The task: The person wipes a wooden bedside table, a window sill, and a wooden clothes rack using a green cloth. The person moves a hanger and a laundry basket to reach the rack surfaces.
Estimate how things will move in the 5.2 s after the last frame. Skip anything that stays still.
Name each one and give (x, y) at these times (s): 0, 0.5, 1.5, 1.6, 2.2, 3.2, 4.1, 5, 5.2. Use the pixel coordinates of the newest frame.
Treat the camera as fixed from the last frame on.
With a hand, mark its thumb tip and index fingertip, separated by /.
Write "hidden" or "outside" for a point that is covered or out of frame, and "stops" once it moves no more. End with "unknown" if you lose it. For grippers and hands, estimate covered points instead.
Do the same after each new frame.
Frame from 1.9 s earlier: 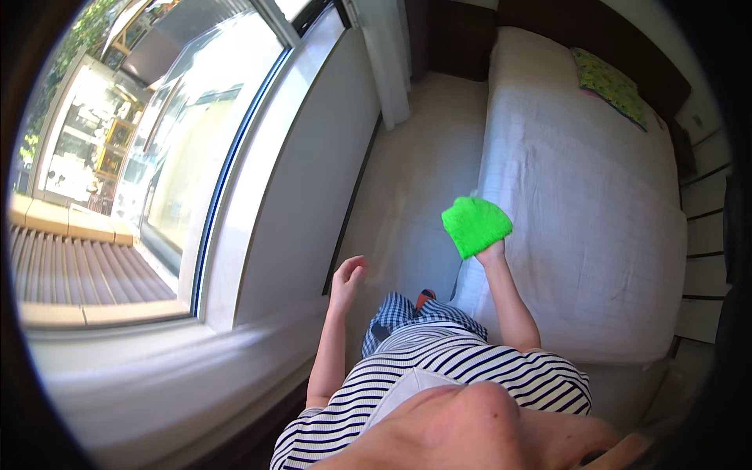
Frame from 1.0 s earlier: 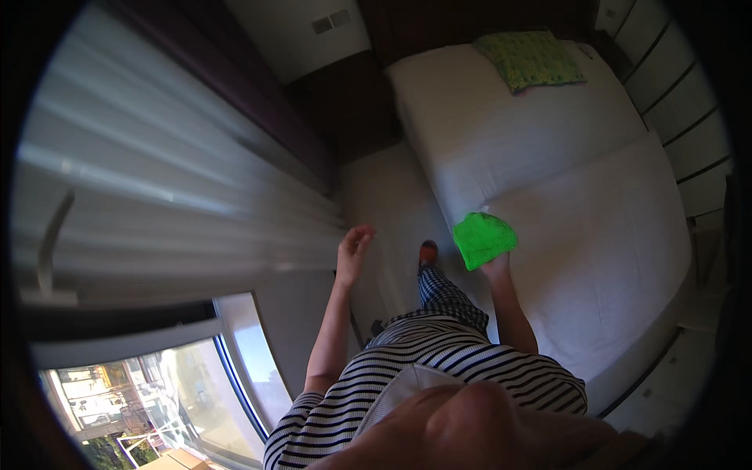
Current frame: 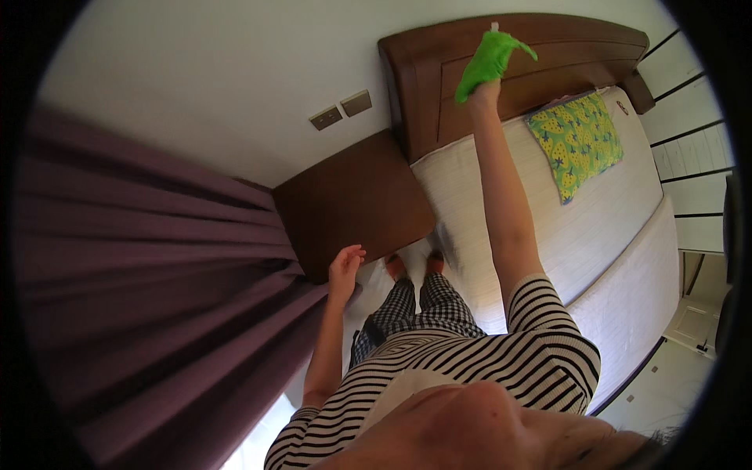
green cloth: (488, 62) (415, 72) (413, 155) (416, 148) (475, 41) (560, 59) (551, 93) (537, 111) (561, 113)
left hand: (357, 256)/(359, 246) (365, 254)/(367, 245) (397, 74)/(408, 65) (401, 62)/(412, 54) (430, 33)/(438, 26) (506, 73)/(518, 63) (500, 79)/(511, 69) (505, 83)/(514, 80) (506, 83)/(513, 80)
right hand: (494, 51)/(483, 40) (386, 87)/(407, 68) (419, 148)/(421, 155) (414, 141)/(424, 146) (450, 45)/(466, 29) (550, 52)/(560, 50) (544, 90)/(555, 92) (526, 111)/(538, 107) (566, 111)/(564, 109)

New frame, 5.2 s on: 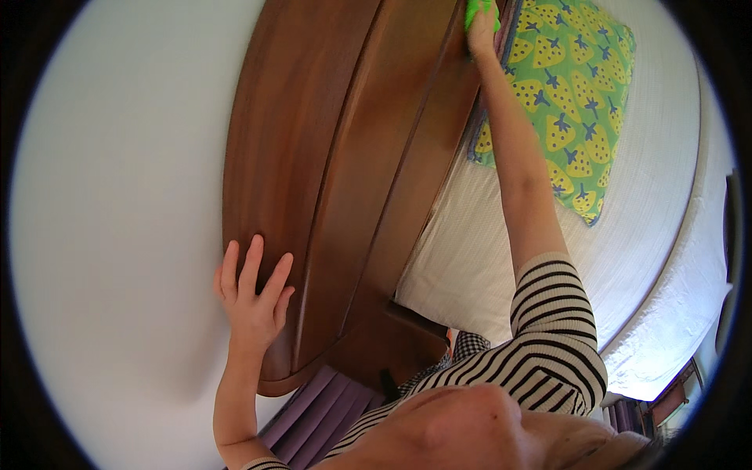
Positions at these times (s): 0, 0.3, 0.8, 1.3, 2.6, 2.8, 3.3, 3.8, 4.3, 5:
green cloth: (481, 13) (460, 117) (391, 266) (376, 282) (345, 275) (329, 303) (288, 340) (367, 258) (333, 275) (354, 300)
purple curtain: (317, 417) (317, 417) (317, 417) (317, 417) (317, 417) (317, 417) (317, 417) (317, 417) (317, 417) (325, 431)
left hand: (286, 281)/(287, 256) (280, 273)/(284, 245) (279, 260)/(284, 238) (277, 258)/(284, 236) (277, 395)/(263, 397) (328, 392)/(320, 389) (365, 381)/(357, 378) (381, 377)/(372, 374) (408, 384)/(398, 379) (391, 379)/(384, 380)
right hand: (485, 4)/outside (450, 128)/(467, 113) (383, 266)/(406, 242) (364, 289)/(381, 262) (336, 289)/(342, 261) (330, 317)/(317, 306) (312, 334)/(287, 345) (384, 268)/(374, 261) (355, 285)/(345, 275) (361, 303)/(350, 302)

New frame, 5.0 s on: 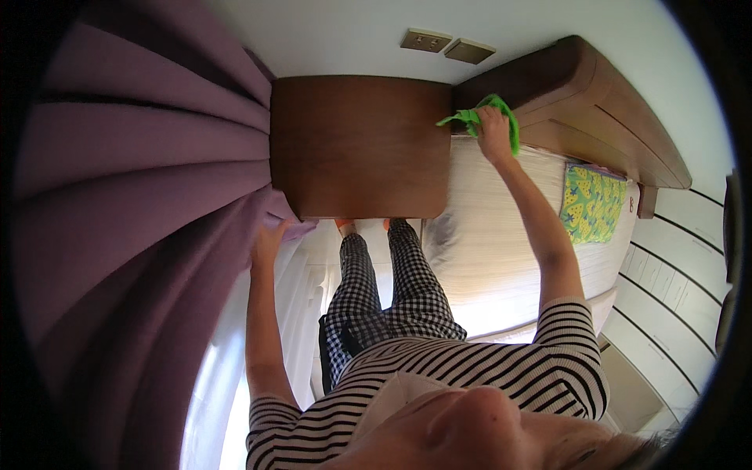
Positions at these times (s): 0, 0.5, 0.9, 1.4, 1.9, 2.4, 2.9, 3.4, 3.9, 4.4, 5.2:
green cloth: (491, 119) (481, 119) (506, 62) (510, 50) (488, 38) (484, 46) (442, 116) (406, 166) (399, 177) (450, 153) (475, 159)
purple curtain: (141, 200) (150, 78) (122, 169) (122, 169) (122, 169) (122, 169) (122, 169) (122, 169) (122, 169) (122, 169) (182, 118)
left hand: (288, 219)/(258, 211) (259, 33)/(236, 28) (349, 83)/(335, 60) (402, 91)/(404, 67) (382, 116)/(379, 89) (371, 138)/(368, 113) (397, 115)/(404, 108) (384, 160)/(380, 146) (393, 201)/(400, 182) (335, 146)/(348, 121) (300, 98)/(320, 81)
right hand: (476, 125)/(475, 111) (491, 118)/(490, 110) (512, 64)/(523, 54) (495, 46)/(501, 27) (481, 41)/(487, 24) (476, 42)/(480, 28) (481, 111)/(467, 99) (449, 142)/(416, 142) (410, 177)/(402, 171) (446, 171)/(459, 153) (461, 168)/(469, 159)

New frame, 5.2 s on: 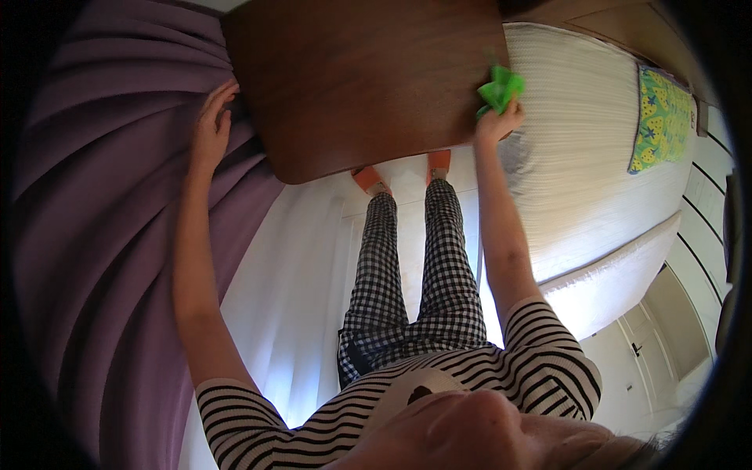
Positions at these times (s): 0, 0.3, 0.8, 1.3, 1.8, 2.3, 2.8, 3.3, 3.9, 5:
green cloth: (501, 89) (328, 100) (467, 11) (465, 15) outside (267, 147) outside (262, 174) (418, 137) (271, 307)
purple curtain: (129, 200) (127, 199) (122, 193) (115, 203) (111, 210) (108, 256) (102, 253) (102, 307) outside outside
left hand: (224, 111)/(234, 81) (255, 70)/(260, 38) (234, 66)/(237, 32) (202, 69)/(202, 37) (193, 73)/(189, 42) (180, 79)/(173, 49) (198, 82)/(196, 49) (206, 113)/(194, 82) (266, 178)/(251, 149) (290, 363)/(266, 350)
right hand: (485, 105)/(493, 91) (351, 117)/(340, 96) (453, 38)/(460, 18) (457, 32)/(465, 16) (346, 18)/outside (277, 145)/(265, 148) outside (270, 175)/(264, 181) (435, 129)/(419, 134) (275, 303)/(271, 302)

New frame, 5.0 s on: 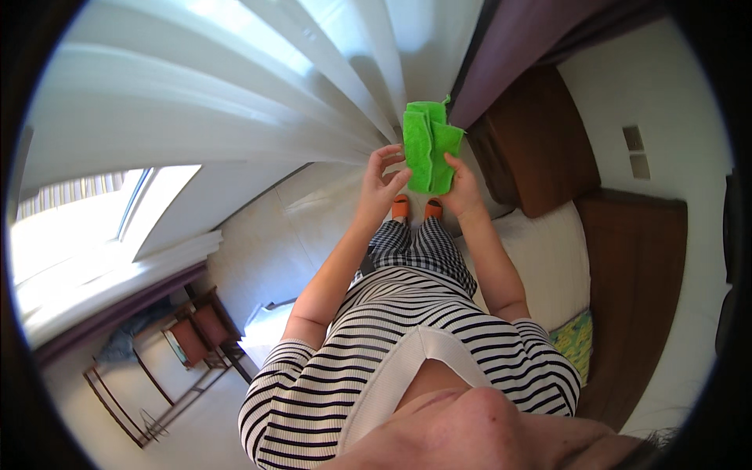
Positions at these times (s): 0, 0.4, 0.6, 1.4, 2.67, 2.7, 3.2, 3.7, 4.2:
green cloth: (430, 147) (358, 170) (342, 189) (273, 231) (270, 209) (277, 213) (299, 181) outside (572, 6)
white sheer curtain: (270, 76) (270, 76) (270, 76) (270, 76) (270, 76) (270, 76) hidden hidden (675, 56)
left hand: (409, 172)/(398, 147) (360, 192)/(349, 183) (327, 213)/(325, 202) (255, 240)/(273, 214) (229, 231)/(192, 217) (240, 220)/(191, 200) (515, 79)/(492, 27) (192, 57)/(189, 31) (166, 42)/(165, 19)
right hand: (449, 152)/(427, 145) (387, 154)/(361, 160) (358, 179)/(348, 173) (270, 224)/(271, 230) (282, 216)/(275, 203) (288, 216)/(278, 201) (318, 187)/(305, 172) outside (584, 3)/outside

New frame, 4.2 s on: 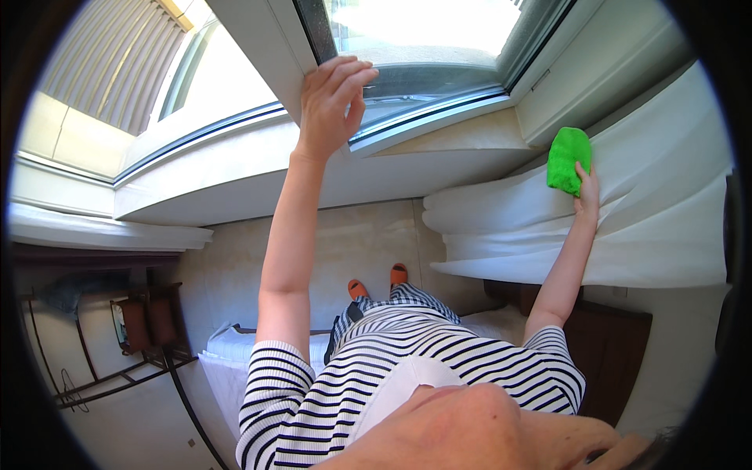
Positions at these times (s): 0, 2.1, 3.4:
green cloth: (569, 161) (312, 153) (447, 92)
white sheer curtain: (623, 200) (534, 127) (534, 127)
white-framed window sash: (417, 59) (379, 58) (393, 34)
left hand: (357, 84)/(374, 71) outside (262, 81)/(238, 63)
right hand: (577, 160)/(579, 149) (313, 159)/(297, 151) (441, 105)/(436, 92)

